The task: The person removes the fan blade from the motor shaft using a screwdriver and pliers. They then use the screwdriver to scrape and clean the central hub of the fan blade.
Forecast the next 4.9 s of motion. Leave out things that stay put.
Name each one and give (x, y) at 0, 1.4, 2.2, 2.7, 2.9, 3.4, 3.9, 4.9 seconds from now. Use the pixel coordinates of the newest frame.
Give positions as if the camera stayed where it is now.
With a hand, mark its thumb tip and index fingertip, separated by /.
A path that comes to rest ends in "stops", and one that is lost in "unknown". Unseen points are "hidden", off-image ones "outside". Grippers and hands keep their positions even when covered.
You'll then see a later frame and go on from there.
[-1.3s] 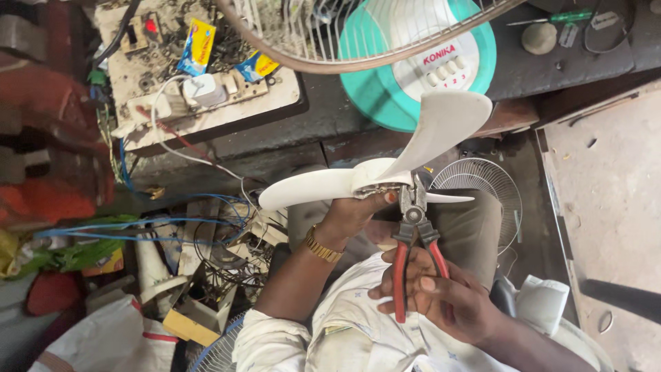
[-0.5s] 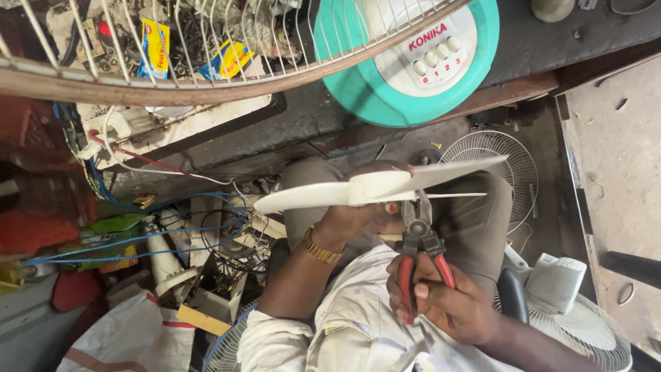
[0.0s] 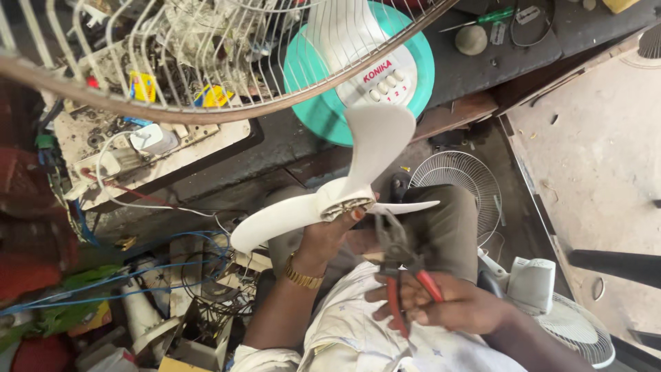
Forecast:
white three-blade fan propeller: (345, 200) (413, 178) (419, 219) (419, 225) (422, 216) (387, 189) (372, 178) (385, 112)
red-handled pliers: (403, 265) (462, 47) (476, 77) stops
left hand: (362, 211)/(364, 186) (419, 199)/(425, 176) (400, 210)/(425, 193) (395, 214)/(423, 207) (402, 205)/(428, 204) (362, 181)/(385, 172) (349, 165)/(374, 162) (358, 103)/(370, 142)
right hand: (420, 321)/(380, 287) (460, 82)/(477, 41) (454, 231)/(454, 207) (489, 192)/(502, 165) (528, 125)/(545, 99) (497, 24)/(497, 3) (425, 12)/outside (563, 213)/(506, 184)

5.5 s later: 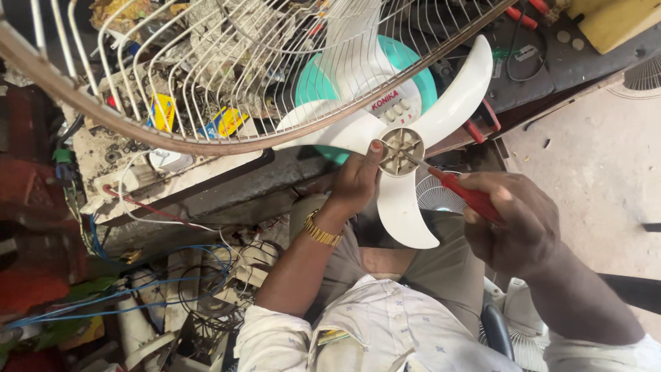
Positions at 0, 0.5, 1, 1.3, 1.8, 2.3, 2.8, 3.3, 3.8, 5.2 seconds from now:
red-handled screwdriver: (460, 188) (445, 174) (435, 182) (443, 178) (435, 185) (436, 185) (440, 186) (451, 187) (441, 184) (457, 188)
left hand: (375, 144)/(376, 179) (376, 143)/(379, 174) (374, 143)/(377, 179) (375, 145)/(393, 156) (377, 147)/(391, 163) (376, 146)/(392, 163) (373, 150)/(385, 173) (377, 149)/(381, 182) (374, 148)/(390, 168) (380, 150)/(390, 174)
right hand: (466, 205)/(498, 185) (435, 187)/(481, 164) (445, 204)/(463, 183) (455, 199)/(479, 170) (452, 220)/(463, 199) (440, 221)/(459, 200) (442, 226)/(469, 197) (461, 215)/(484, 187) (452, 213)/(469, 192) (477, 216)/(496, 192)

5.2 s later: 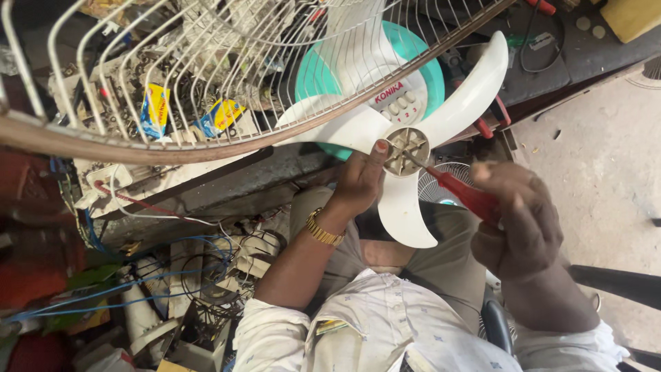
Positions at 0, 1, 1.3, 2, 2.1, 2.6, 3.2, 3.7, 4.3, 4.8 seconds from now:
red-handled screwdriver: (461, 190) (454, 190) (447, 185) (440, 179) (441, 178) (441, 186) (433, 186) (432, 186) (441, 188) (443, 183)
left hand: (381, 143)/(391, 168) (378, 144)/(388, 166) (378, 138)/(385, 164) (376, 136)/(392, 143) (374, 137)/(389, 138) (370, 137)/(388, 136) (371, 137)/(389, 133) (371, 137)/(390, 139) stops
right hand: (480, 219)/(503, 196) (455, 223)/(489, 209) (455, 217)/(475, 201) (430, 203)/(456, 176) (438, 206)/(459, 176) (461, 218)/(464, 190) (451, 218)/(460, 203) (441, 216)/(453, 200) (442, 225)/(464, 187) (444, 220)/(473, 187)

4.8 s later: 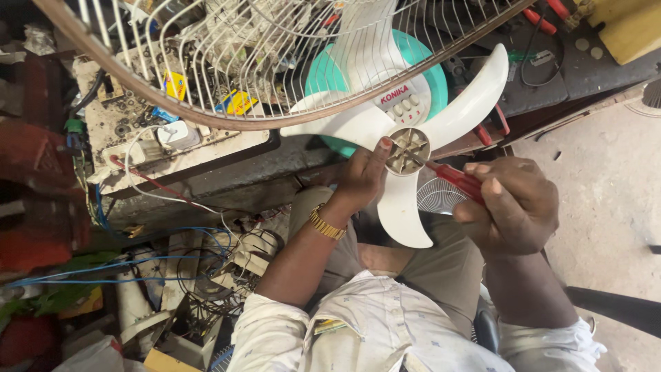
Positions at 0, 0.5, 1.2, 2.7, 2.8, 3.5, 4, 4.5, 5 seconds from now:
red-handled screwdriver: (456, 179) (451, 179) (443, 184) (454, 191) (453, 193) (443, 190) (448, 191) (453, 187) (456, 187)
left hand: (386, 140)/(403, 145) (387, 150)/(395, 155) (388, 143)/(391, 164) (387, 150)/(400, 154) (388, 148)/(402, 152) (391, 146)/(391, 180) (397, 146)/(395, 180) (394, 145)/(412, 142) (392, 146)/(410, 144)
right hand: (456, 215)/(485, 183) (452, 199)/(472, 180) (451, 208)/(464, 192) (451, 229)/(475, 202) (458, 232)/(477, 202) (457, 224)/(472, 209) (453, 223)/(475, 206) (444, 214)/(479, 191) (466, 207)/(483, 188)

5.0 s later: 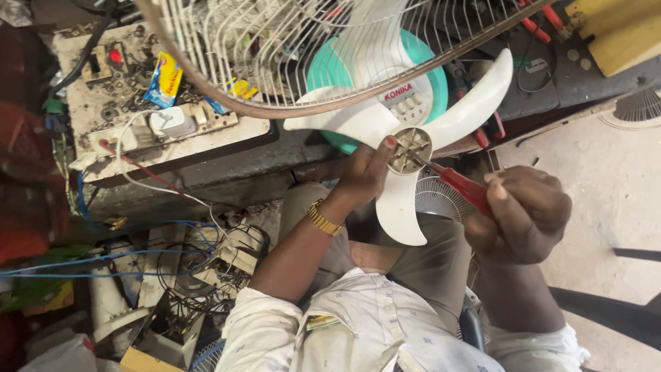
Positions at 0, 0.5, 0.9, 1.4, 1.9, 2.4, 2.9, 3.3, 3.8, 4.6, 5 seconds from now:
red-handled screwdriver: (462, 185) (450, 189) (455, 192) (451, 194) (447, 187) (456, 181) (462, 189) (456, 180) (440, 189) (460, 189) (449, 190)
left hand: (390, 140)/(406, 139) (388, 140)/(398, 161) (392, 142)/(391, 172) (390, 141)/(403, 139) (388, 143)/(398, 143) (387, 139)/(391, 163) (386, 141)/(396, 149) (388, 139)/(396, 155) (384, 143)/(396, 141) stops
right hand: (471, 206)/(490, 187) (465, 218)/(476, 197) (464, 218)/(484, 202) (453, 237)/(474, 207) (438, 223)/(451, 216) (450, 218)/(470, 209) (436, 232)/(466, 213) (446, 225)/(462, 215) (453, 230)/(467, 218) (451, 212)/(488, 198) (457, 224)/(472, 209)

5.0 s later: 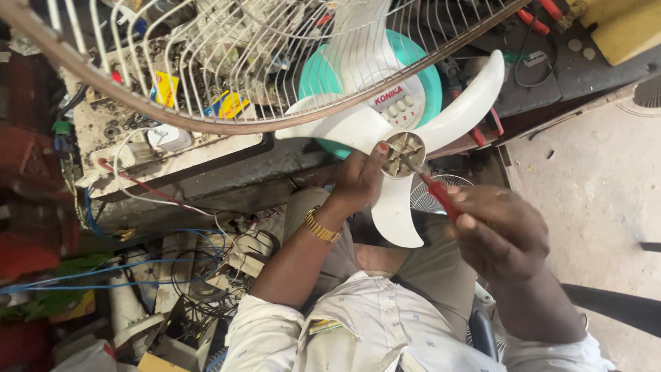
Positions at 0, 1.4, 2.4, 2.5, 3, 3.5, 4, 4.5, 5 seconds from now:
red-handled screwdriver: (440, 194) (595, 296) (535, 239) (535, 238) (456, 199) (461, 186) (463, 180) (447, 192) (451, 186)
left hand: (384, 146)/(399, 145) (387, 148)/(397, 144) (382, 147)/(393, 157) (383, 143)/(384, 167) (379, 142)/(391, 135) (380, 143)/(393, 134) (386, 147)/(398, 148) (383, 145)/(398, 139) (386, 148)/(399, 149)
right hand: (450, 228)/(463, 213) outside (567, 261)/(600, 253) (556, 264)/(608, 262) (461, 221)/(493, 212) (463, 200)/(494, 188) (459, 196)/(482, 179) (437, 216)/(464, 197) (445, 210)/(472, 192)

